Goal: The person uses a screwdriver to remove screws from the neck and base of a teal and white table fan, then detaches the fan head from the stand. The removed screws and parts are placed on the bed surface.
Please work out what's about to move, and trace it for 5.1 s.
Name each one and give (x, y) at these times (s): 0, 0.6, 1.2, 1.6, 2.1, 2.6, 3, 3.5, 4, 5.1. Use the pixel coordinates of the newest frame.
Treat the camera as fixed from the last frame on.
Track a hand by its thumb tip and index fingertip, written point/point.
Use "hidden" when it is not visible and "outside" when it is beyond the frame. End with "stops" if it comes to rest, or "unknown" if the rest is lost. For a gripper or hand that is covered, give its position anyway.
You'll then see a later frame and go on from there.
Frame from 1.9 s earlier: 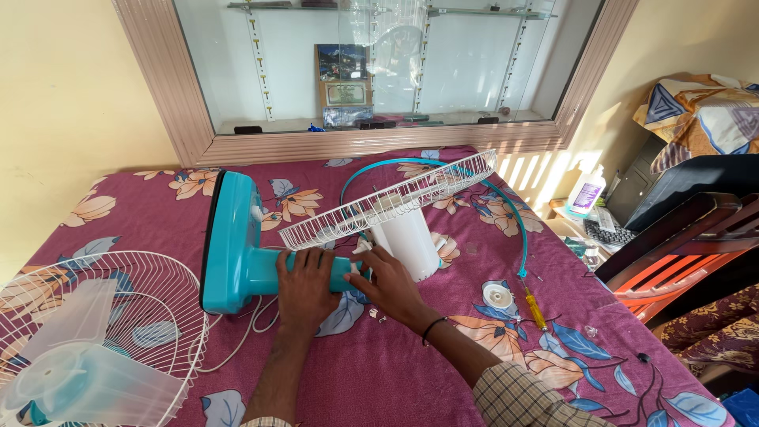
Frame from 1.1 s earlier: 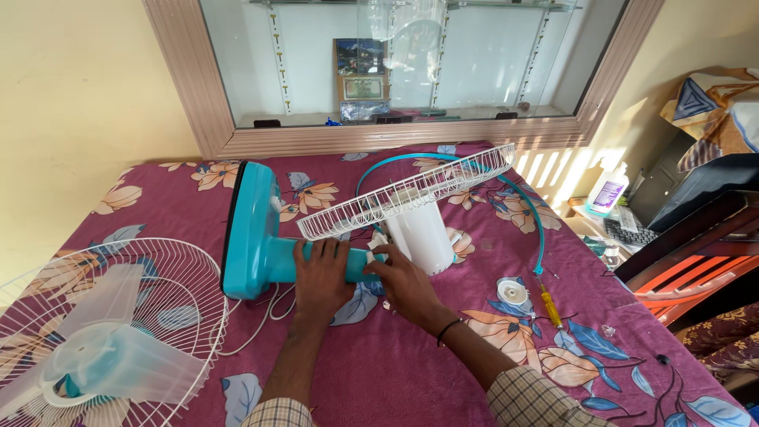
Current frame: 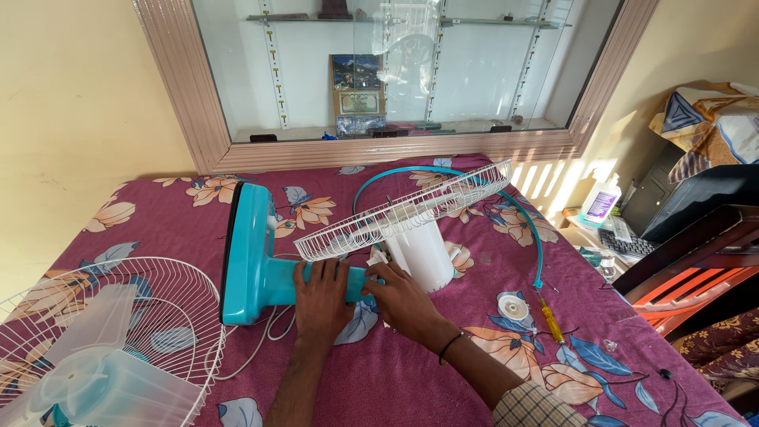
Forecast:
small white wing-knob bolt: (372, 280) (372, 280) (371, 281) (372, 287) (369, 282) (372, 287) (371, 283) (376, 280) (372, 286) (371, 295)
right hand: (377, 299)/(366, 293) (366, 284)/(372, 273) (384, 305)/(362, 294) (385, 267)/(389, 268) (368, 288)/(367, 278) (378, 298)/(369, 273) (365, 292)/(371, 275) (380, 300)/(366, 290) (365, 296)/(368, 273) (366, 298)/(371, 293)

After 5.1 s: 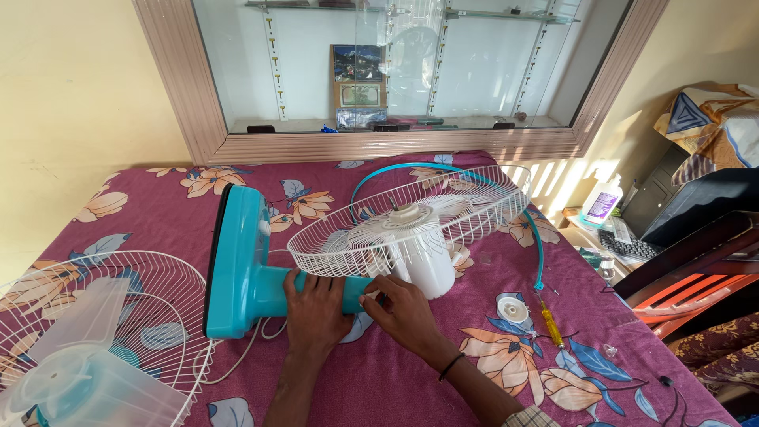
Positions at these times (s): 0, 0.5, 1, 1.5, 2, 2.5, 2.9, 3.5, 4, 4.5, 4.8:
small white wing-knob bolt: (369, 297) (370, 284) (365, 279) (371, 283) (369, 282) (370, 285) (369, 283) (371, 289) (383, 297) (406, 296) (412, 300)
right hand: (364, 299)/(369, 294) (378, 302)/(375, 278) (371, 285)/(361, 276) (367, 301)/(364, 288) (365, 290)/(367, 275) (381, 284)/(374, 252) (363, 287)/(378, 274) (380, 297)/(371, 283) (384, 300)/(376, 288) (404, 304)/(405, 295) (410, 309)/(414, 301)

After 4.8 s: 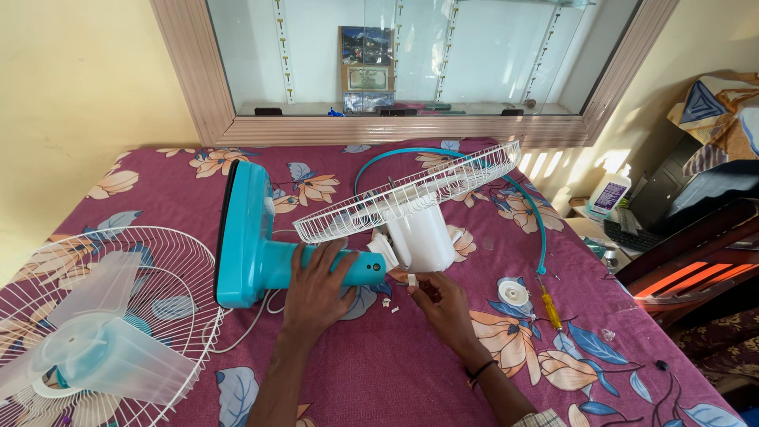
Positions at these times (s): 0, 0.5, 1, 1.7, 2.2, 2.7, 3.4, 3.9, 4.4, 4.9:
small white wing-knob bolt: (412, 280) (409, 290) (400, 294) (432, 272) (472, 264) (498, 271) (504, 287) (500, 291) (495, 297) (495, 297)
left hand: (354, 290)/(355, 254) (313, 285)/(302, 265) (333, 294)/(332, 285) (328, 289)/(327, 282) (341, 289)/(338, 287) (337, 288)/(334, 284) (370, 302)/(365, 279) (366, 301)/(361, 279) (337, 290)/(326, 269) (344, 292)/(340, 272)
right hand: (410, 289)/(414, 281) (401, 300)/(401, 288) (402, 298)/(401, 278) (430, 287)/(437, 273) (462, 289)/(464, 270) (488, 287)/(492, 284) (489, 297)/(493, 294) (470, 302)/(473, 299) (426, 309)/(426, 301) (536, 298)/(557, 282)

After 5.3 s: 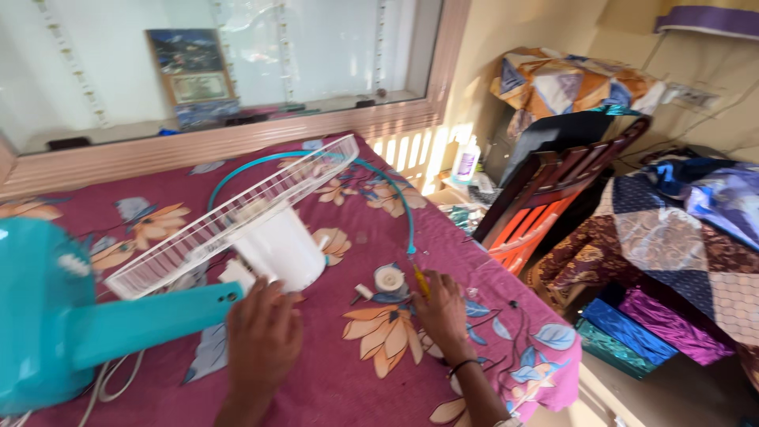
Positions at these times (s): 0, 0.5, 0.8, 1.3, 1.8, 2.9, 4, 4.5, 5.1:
teal and white table fan: (199, 305) (199, 305) (199, 305) (214, 291) (269, 285) (278, 283) stops
yellow-handled screwdriver: (421, 280) (343, 285) (368, 267) (331, 271) (324, 280) (318, 284) stops
left hand: (294, 314)/(291, 296) (290, 308)/(279, 278) (279, 309)/(270, 292) (248, 302)/(233, 273) (278, 313)/(266, 272) (287, 306)/(271, 273) (288, 307)/(271, 274) (289, 307)/(274, 271) (279, 315)/(274, 272)
right hand: (416, 296)/(427, 272) (348, 300)/(353, 286) (381, 274)/(381, 266) (350, 271)/(337, 267) (325, 281)/(331, 277) (331, 279)/(328, 284) (321, 287)/(320, 285) stops

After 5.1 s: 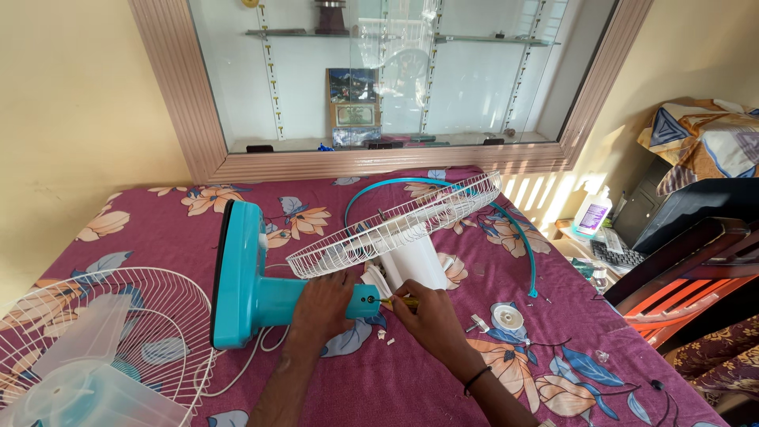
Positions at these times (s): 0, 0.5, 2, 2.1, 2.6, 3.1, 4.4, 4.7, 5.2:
yellow-handled screwdriver: (396, 301) (399, 295) (394, 295) (391, 295) (382, 294) (380, 298) (394, 304) (394, 304) (385, 298)
right hand: (393, 299)/(395, 299) (386, 291)/(388, 294) (388, 294)/(392, 296) (385, 295)/(390, 298) (378, 293)/(382, 292) (399, 308)/(378, 299) (404, 307)/(395, 314) (402, 306)/(394, 304) (385, 301)/(392, 300)

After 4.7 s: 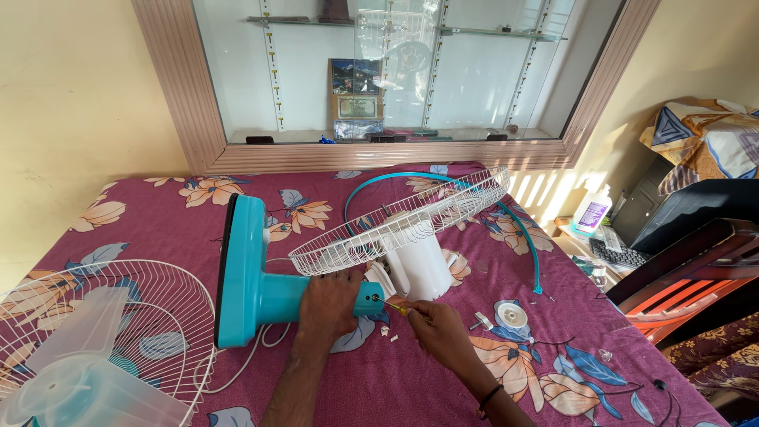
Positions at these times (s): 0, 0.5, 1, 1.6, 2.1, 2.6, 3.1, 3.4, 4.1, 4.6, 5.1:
right hand: (410, 310)/(402, 308) (393, 305)/(400, 304) (403, 316)/(393, 302) (413, 309)/(410, 317) (407, 305)/(410, 308) (402, 306)/(395, 294) (408, 310)/(407, 301) (411, 308)/(414, 332) (410, 311)/(411, 309) (410, 307)/(400, 298) (394, 321)/(395, 308)

